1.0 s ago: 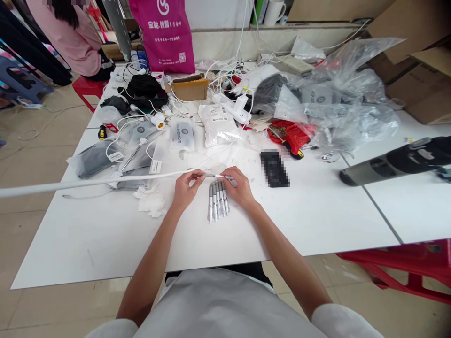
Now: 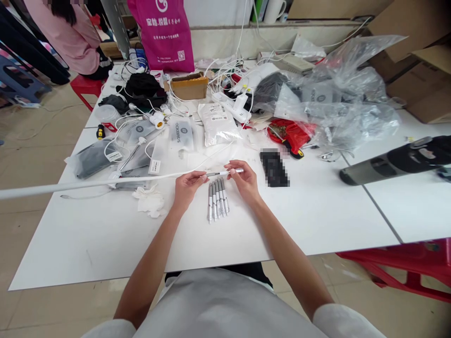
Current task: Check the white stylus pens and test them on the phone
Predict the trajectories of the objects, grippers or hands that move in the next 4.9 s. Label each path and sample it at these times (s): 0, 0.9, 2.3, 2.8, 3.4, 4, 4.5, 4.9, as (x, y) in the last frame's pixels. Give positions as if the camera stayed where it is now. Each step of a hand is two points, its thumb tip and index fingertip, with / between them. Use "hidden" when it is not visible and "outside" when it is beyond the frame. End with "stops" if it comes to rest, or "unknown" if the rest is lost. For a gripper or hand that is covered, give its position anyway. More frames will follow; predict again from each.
white pen with grey grip: (225, 173) (224, 178) (224, 175) (225, 175) (224, 176) (229, 173) (254, 169) (258, 173)
left hand: (209, 177)/(205, 174) (215, 183)/(209, 181) (212, 179)/(210, 178) (214, 182)/(211, 181) (215, 182)/(211, 182) (217, 182)/(215, 185) (212, 186)/(208, 187) (207, 186)/(207, 185)
right hand: (231, 169)/(230, 165) (227, 173)/(230, 174) (226, 175)/(228, 169) (226, 175)/(228, 169) (225, 175)/(227, 171) (230, 169)/(232, 170) (273, 154)/(260, 170) (280, 157)/(268, 176)

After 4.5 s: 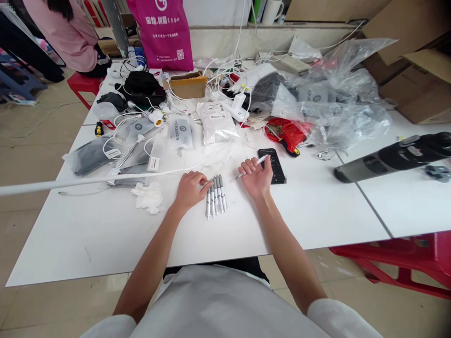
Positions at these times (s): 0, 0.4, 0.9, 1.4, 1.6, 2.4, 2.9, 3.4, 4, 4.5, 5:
white pen with grey grip: (252, 166) (255, 170) (258, 164) (238, 191) (234, 197) (237, 202) stops
white pen with grey grip: (209, 200) (201, 202) (201, 199) (218, 186) (223, 179) (223, 170) (219, 176) stops
left hand: (210, 183)/(206, 185) (205, 183)/(206, 182) (206, 181)/(205, 179) (201, 171)/(203, 173) (203, 173)/(204, 172) (208, 176)/(203, 164) (205, 174)/(202, 184) (212, 178)/(209, 176) (211, 178)/(213, 180) (216, 182)/(214, 183) (212, 180)/(216, 179)
right hand: (270, 152)/(257, 167) (276, 154)/(265, 173) (277, 152)/(262, 167) (237, 205)/(233, 191) (232, 209)/(231, 193) (227, 174)/(225, 170) (225, 178)/(219, 175) (226, 177)/(220, 172) (225, 178)/(218, 177) (220, 182)/(216, 178) (221, 181)/(215, 176)

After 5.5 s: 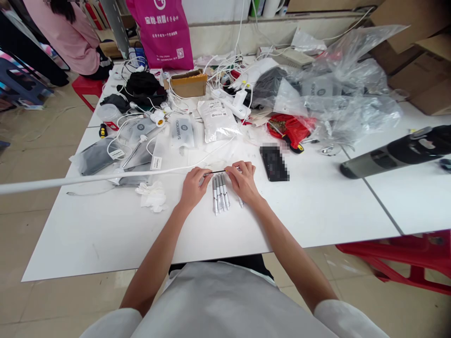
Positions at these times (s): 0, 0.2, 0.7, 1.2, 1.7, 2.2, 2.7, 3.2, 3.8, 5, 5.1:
white pen with grey grip: (224, 171) (224, 170) (226, 170) (224, 170) (225, 171) (225, 172) (219, 172) (221, 172) (242, 162) (228, 173) (229, 173)
right hand: (229, 173)/(224, 170) (231, 172)/(225, 169) (232, 171)/(226, 169) (231, 172)/(224, 170) (229, 173)/(227, 169) (225, 175)/(235, 159) (221, 174)/(221, 156) (222, 174)/(226, 155) (242, 160)/(243, 153) (228, 174)/(227, 174) (227, 174)/(227, 174)

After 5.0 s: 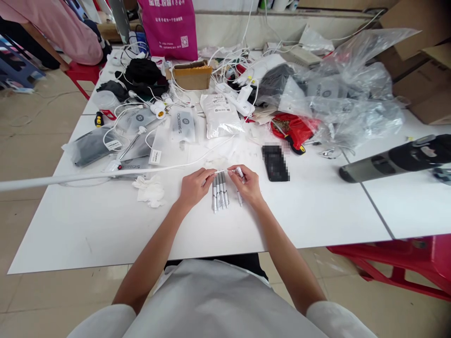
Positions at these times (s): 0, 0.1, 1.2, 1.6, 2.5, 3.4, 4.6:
right hand: (229, 172)/(228, 172) (229, 172)/(228, 172) (242, 163)/(233, 167) (226, 173)/(225, 172) (222, 177)/(224, 176) (225, 175)/(224, 172) (226, 173)/(225, 171)

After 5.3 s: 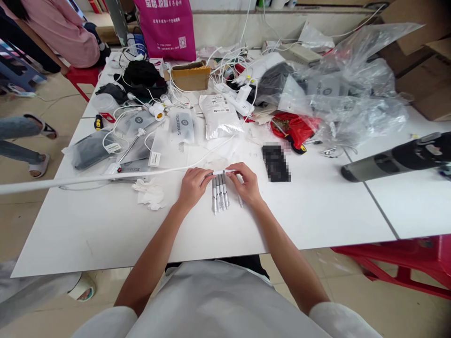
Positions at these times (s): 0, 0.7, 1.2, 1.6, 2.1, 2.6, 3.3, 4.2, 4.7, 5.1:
white pen with grey grip: (221, 172) (222, 174) (222, 172) (230, 169) (233, 170) (253, 169) (260, 170) (241, 190) (245, 199) (245, 199)
white pen with grey grip: (214, 196) (214, 196) (214, 196) (214, 196) (214, 196) (214, 196) (214, 196) (203, 196) (210, 188) (222, 177)
left hand: (215, 176)/(214, 174) (217, 178)/(215, 175) (217, 178)/(214, 174) (215, 175)/(212, 173) (216, 176)/(215, 176) (214, 175)/(212, 172) (216, 179)/(213, 176) (209, 183)/(211, 180) (206, 172)/(207, 171) (206, 172)/(205, 170)
right hand: (228, 173)/(227, 170) (228, 172)/(230, 178) (231, 170)/(233, 168) (236, 166)/(240, 168) (238, 165)/(243, 170) (270, 153)/(263, 163) (278, 155)/(275, 167) (243, 202)/(241, 186) (243, 203)/(237, 189) (242, 194)/(245, 175)

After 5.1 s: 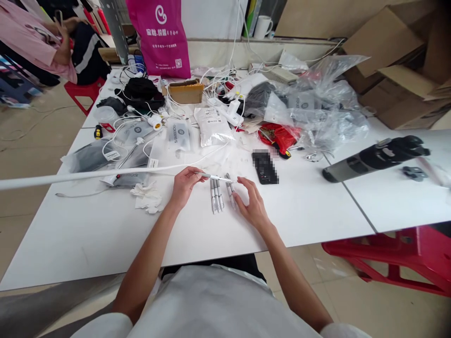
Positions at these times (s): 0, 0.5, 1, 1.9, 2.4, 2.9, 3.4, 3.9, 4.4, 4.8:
left hand: (202, 175)/(201, 173) (203, 176)/(200, 168) (200, 173)/(199, 184) (212, 182)/(210, 176) (207, 179)/(211, 180) (212, 182)/(212, 179) (207, 178)/(208, 175) (209, 181)/(210, 178) (206, 178)/(207, 178) (212, 183)/(213, 179)
right hand: (235, 195)/(237, 177) (225, 176)/(218, 172) (223, 178)/(217, 175) (224, 178)/(218, 175) (222, 179)/(216, 176) (221, 180)/(217, 177) (226, 177)/(222, 175) (224, 179)/(219, 177) (226, 177)/(220, 168) (226, 181)/(214, 172)

